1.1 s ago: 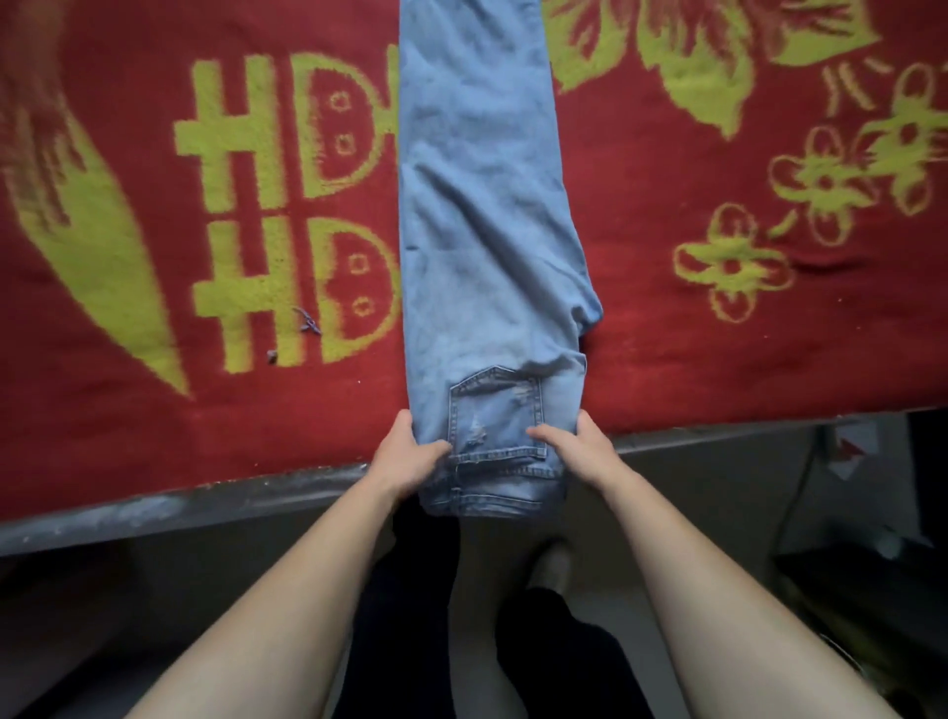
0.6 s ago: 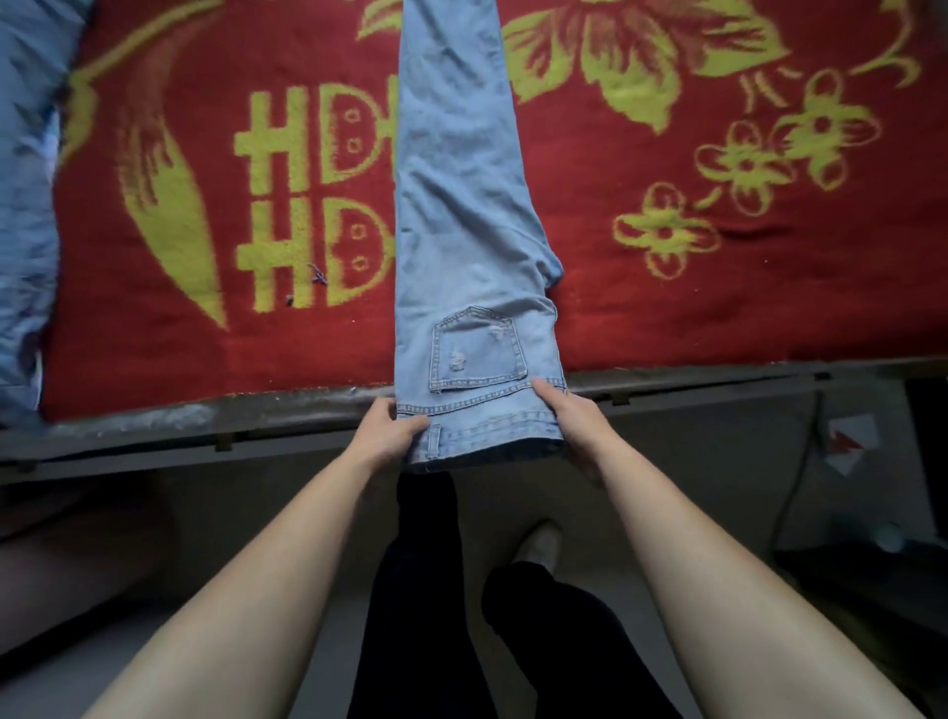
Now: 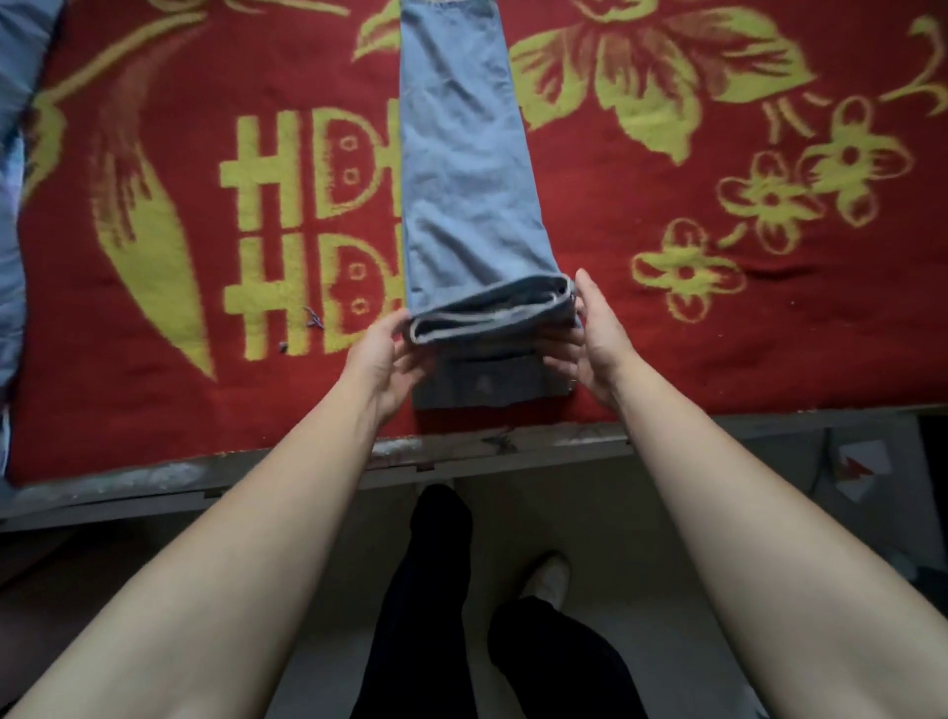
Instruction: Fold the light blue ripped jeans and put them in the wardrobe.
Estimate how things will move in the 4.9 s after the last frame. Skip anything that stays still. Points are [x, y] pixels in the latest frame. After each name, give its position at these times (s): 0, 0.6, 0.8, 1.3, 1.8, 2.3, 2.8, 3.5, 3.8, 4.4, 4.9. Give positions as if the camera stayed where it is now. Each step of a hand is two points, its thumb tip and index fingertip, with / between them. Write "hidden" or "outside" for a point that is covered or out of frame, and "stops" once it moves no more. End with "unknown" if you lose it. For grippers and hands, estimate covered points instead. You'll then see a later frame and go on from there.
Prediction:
light blue ripped jeans: [477, 237] [473, 243] [476, 245] [482, 264] [502, 343] [475, 289] [475, 278] [478, 268] [492, 302] [495, 330] [498, 354]
left hand: [415, 314]/[423, 317] [438, 332]/[420, 349] [439, 330]/[428, 346] [458, 393]/[459, 400] [433, 475]/[455, 476] [424, 347]/[418, 347] [419, 290]/[396, 290] [429, 181]/[427, 167] [443, 278]/[450, 274] [454, 303]/[443, 271] [463, 341]/[453, 304]
right hand: [574, 275]/[544, 295] [503, 352]/[550, 292] [513, 352]/[552, 292] [548, 397]/[550, 362] [602, 482]/[582, 442] [539, 340]/[549, 293] [518, 274]/[538, 235] [507, 137]/[500, 135] [548, 224]/[548, 236] [505, 288]/[505, 254] [512, 343]/[502, 288]

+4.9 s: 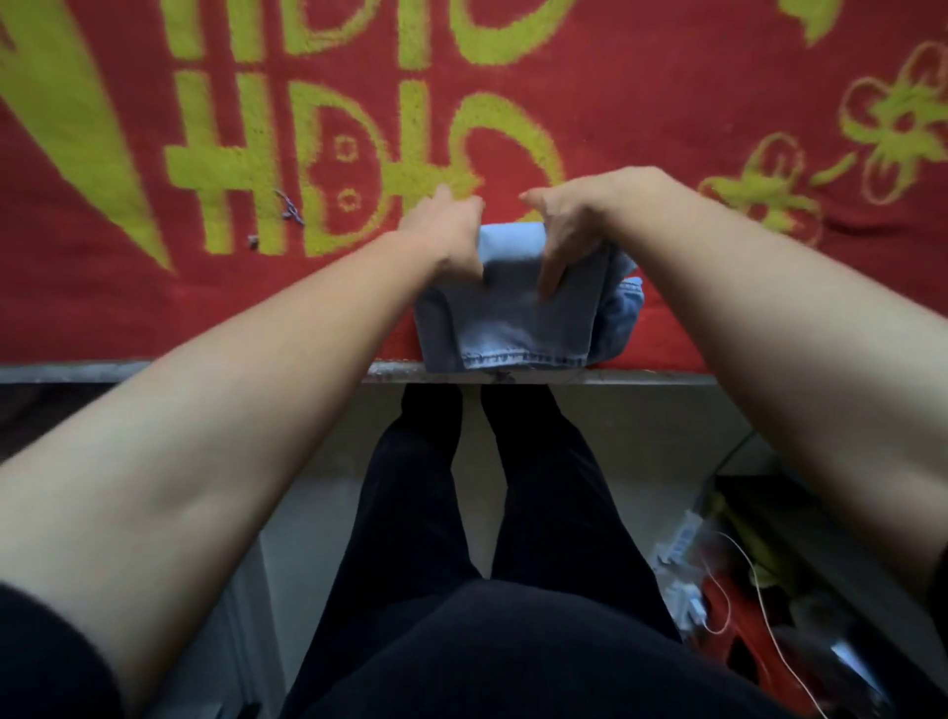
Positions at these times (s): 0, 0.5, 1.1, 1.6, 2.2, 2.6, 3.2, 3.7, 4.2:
light blue ripped jeans: [515, 299] [471, 235] hidden hidden hidden hidden hidden hidden hidden
left hand: [475, 278]/[468, 220] [410, 257]/[417, 185] unknown
right hand: [537, 303]/[532, 207] [528, 251]/[500, 196] unknown

